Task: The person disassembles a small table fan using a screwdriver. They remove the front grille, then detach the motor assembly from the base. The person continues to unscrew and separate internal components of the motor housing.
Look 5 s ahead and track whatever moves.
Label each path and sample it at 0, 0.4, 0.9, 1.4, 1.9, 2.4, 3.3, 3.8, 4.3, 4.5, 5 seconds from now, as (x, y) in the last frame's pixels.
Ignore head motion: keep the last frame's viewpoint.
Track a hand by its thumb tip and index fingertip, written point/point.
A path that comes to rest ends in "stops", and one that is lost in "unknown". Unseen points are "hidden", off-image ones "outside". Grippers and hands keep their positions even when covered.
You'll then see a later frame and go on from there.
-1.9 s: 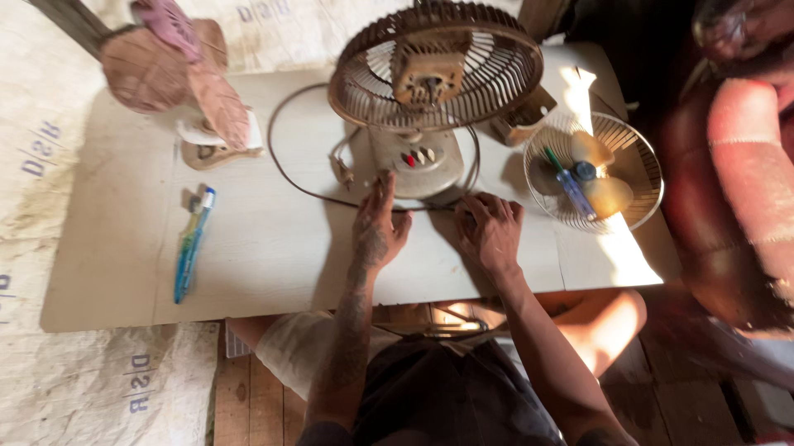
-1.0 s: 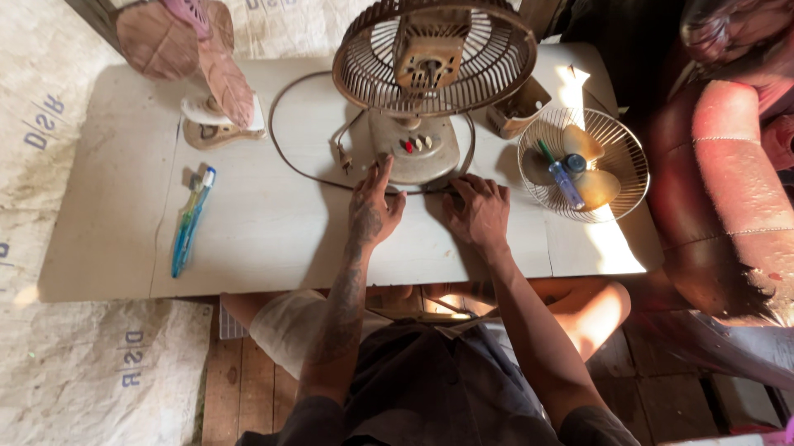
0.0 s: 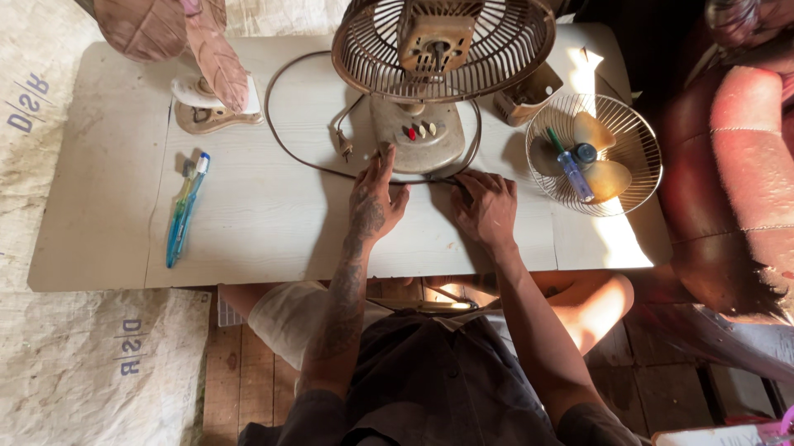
black-handled screwdriver: hidden hidden (484, 178) (452, 212) (456, 215) (467, 182) (492, 124) stops
left hand: (408, 187)/(388, 145) (406, 184)/(387, 142) (403, 184)/(396, 152) (421, 175)/(438, 154) (420, 161)/(441, 156) (400, 133)/(383, 119) (442, 69)/(452, 92) (449, 51)/(465, 76) (451, 54)/(464, 82) stops
right hand: (456, 192)/(459, 175) (461, 185)/(463, 175) (484, 173)/(484, 170) (463, 207)/(435, 208) (454, 234)/(464, 206) (468, 208)/(471, 179) (493, 146)/(500, 117) (495, 144)/(494, 121) (502, 140)/(485, 124) (508, 140)/(487, 127) (495, 144)/(489, 118)

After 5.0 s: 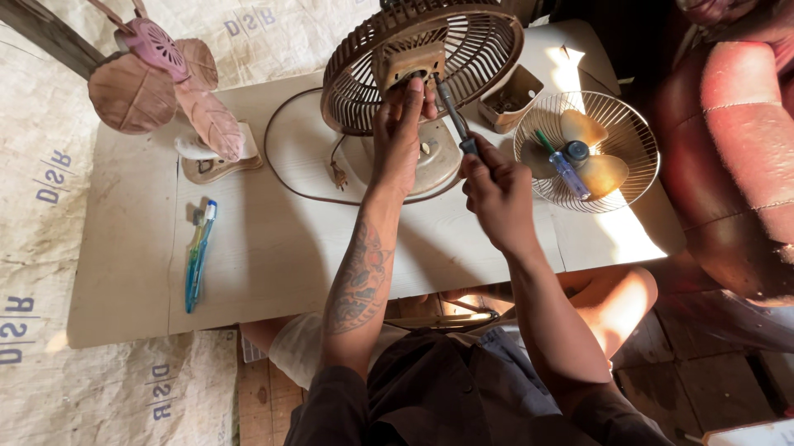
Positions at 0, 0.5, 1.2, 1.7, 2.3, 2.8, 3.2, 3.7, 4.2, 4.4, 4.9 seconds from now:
left hand: (416, 84)/(430, 101) (412, 81)/(428, 103) (417, 82)/(431, 105) (417, 82)/(431, 103) (418, 81)/(432, 108) (420, 81)/(433, 106) (444, 114)/(448, 121) (452, 118)/(455, 118) (450, 116)/(452, 105) (442, 117)/(450, 107) (440, 117)/(450, 105)
right hand: (468, 157)/(461, 133) (454, 154)/(466, 120) (478, 146)/(456, 140) (479, 143)/(456, 137) (477, 140)/(452, 136) (460, 148)/(466, 126) (459, 146)/(463, 135) (482, 154)/(455, 149) (468, 165)/(462, 143) (480, 160)/(458, 151) (480, 159)/(452, 156)

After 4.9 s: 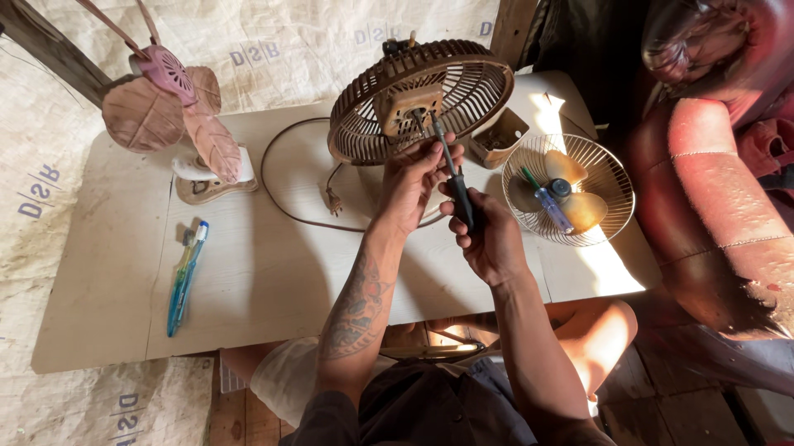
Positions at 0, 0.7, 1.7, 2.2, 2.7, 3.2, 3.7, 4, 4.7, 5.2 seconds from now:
black-handled screwdriver: (454, 175) (452, 179) (451, 178) (448, 176) (446, 179) (444, 183) (441, 186) (428, 180) stops
left hand: (438, 150)/(448, 140) (439, 142)/(451, 133) (443, 140)/(448, 136) (436, 144)/(446, 133) (432, 141)/(442, 132) (433, 139)/(448, 130) (417, 144)/(426, 140) (379, 143)/(334, 151) (354, 135)/(344, 119) (357, 139)/(346, 120)
right hand: (475, 190)/(448, 186) (472, 191)/(445, 190) (469, 190)/(448, 188) (473, 186)/(442, 191) (464, 188)/(440, 191) (467, 188)/(439, 184) (454, 194)/(437, 191) (442, 190)/(425, 188) (442, 186)/(423, 186) (444, 183)/(421, 183)

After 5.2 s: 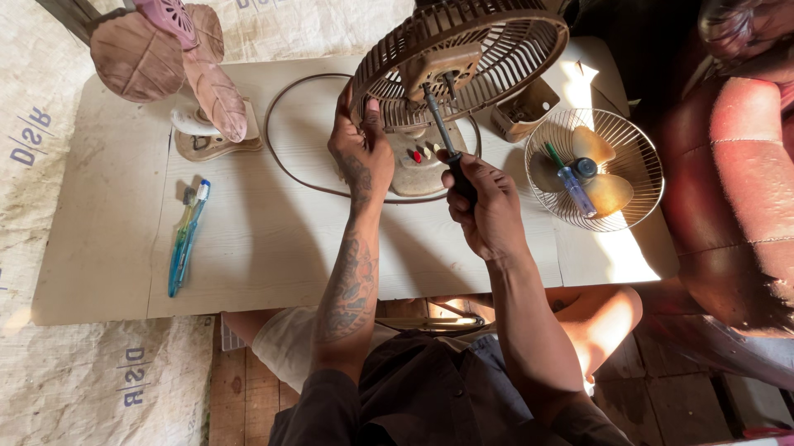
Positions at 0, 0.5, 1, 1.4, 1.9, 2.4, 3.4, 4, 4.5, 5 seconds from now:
left hand: (373, 102)/(361, 78) (376, 109)/(360, 85) (376, 110)/(363, 85) (378, 112)/(364, 89) (376, 110)/(363, 86) (376, 106)/(362, 81) (373, 106)/(357, 79) (369, 103)/(358, 80) (371, 100)/(362, 79) (395, 137)/(375, 143)
right hand: (469, 159)/(443, 157) (466, 151)/(436, 171) (456, 157)/(442, 174) (465, 152)/(438, 174) (464, 153)/(435, 175) (448, 157)/(437, 168) (447, 164)/(454, 164) (449, 157)/(454, 163) (441, 161)/(442, 162) (442, 162)/(448, 165)

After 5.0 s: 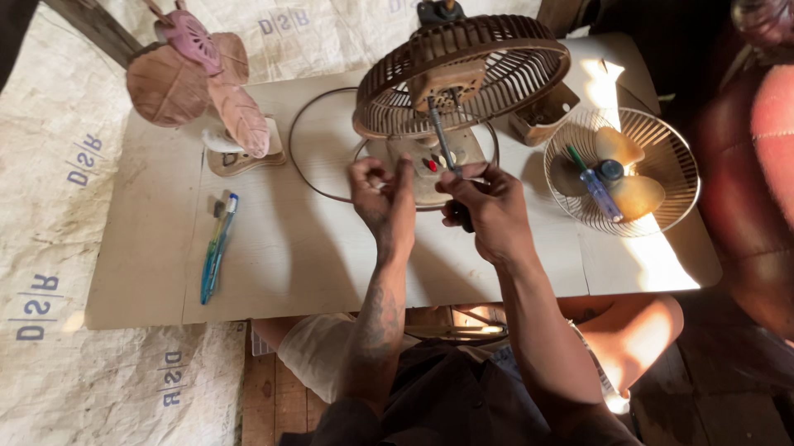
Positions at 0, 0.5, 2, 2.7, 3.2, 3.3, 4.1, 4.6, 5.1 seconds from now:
black-handled screwdriver: (450, 166) (447, 165) (443, 169) (436, 176) (440, 179) (441, 183) (459, 194) (507, 244) (531, 235)
brown plastic rear fan grille: (459, 78) (459, 78) (459, 78) (459, 78) (459, 78) (459, 78) (462, 108) (461, 158) (415, 195)
left hand: (404, 153)/(386, 159) (451, 133)/(445, 140) (431, 130)/(453, 134) (446, 140)/(449, 124) (439, 139)/(445, 128) (443, 142)/(445, 122) (383, 133)/(379, 117) (387, 196)/(386, 184) (364, 241)/(362, 225)
right hand: (450, 177)/(458, 179) (452, 175)/(455, 170) (461, 179)/(432, 184) (437, 193)/(437, 187) (436, 197)/(441, 190) (429, 195)/(434, 192) (469, 205)/(452, 213) (493, 255)/(500, 266) (528, 245)/(533, 241)

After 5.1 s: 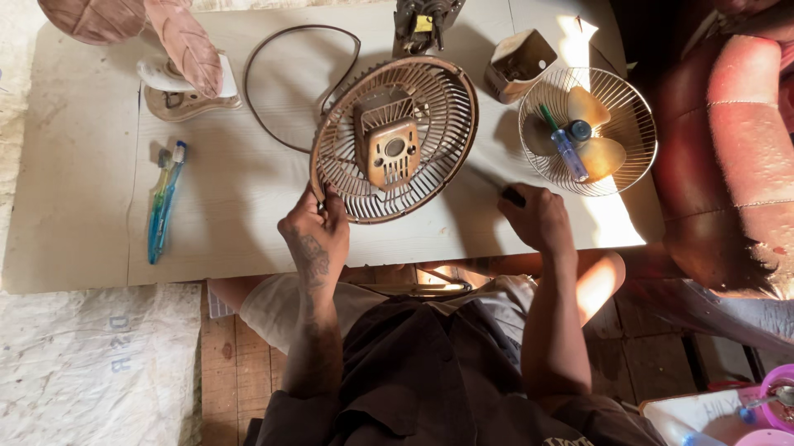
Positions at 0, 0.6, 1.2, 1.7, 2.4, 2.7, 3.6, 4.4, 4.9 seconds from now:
black-handled screwdriver: (504, 190) hidden hidden (512, 140) stops
brown plastic rear fan grille: (393, 140) (436, 132) (461, 146) (406, 168) (402, 162) (399, 158) (441, 143) (310, 135) (340, 133)
small metal screw: hidden hidden hidden hidden hidden hidden hidden (320, 225) (368, 196)
left hand: (333, 192)/(330, 173) (385, 188)/(389, 182) (441, 181)/(423, 156) (397, 161)/(437, 141) (392, 156)/(421, 136) (391, 154)/(421, 135) (384, 169)/(398, 161) (289, 189)/(311, 198) (334, 156)/(368, 130)
right hand: (500, 200)/(504, 196) (513, 149)/(499, 138) (512, 222)/(500, 153) (436, 262)/(436, 161) (421, 211)/(443, 146) (421, 210)/(437, 149) (482, 225)/(475, 170) (353, 182)/(324, 159) (413, 164)/(408, 153)

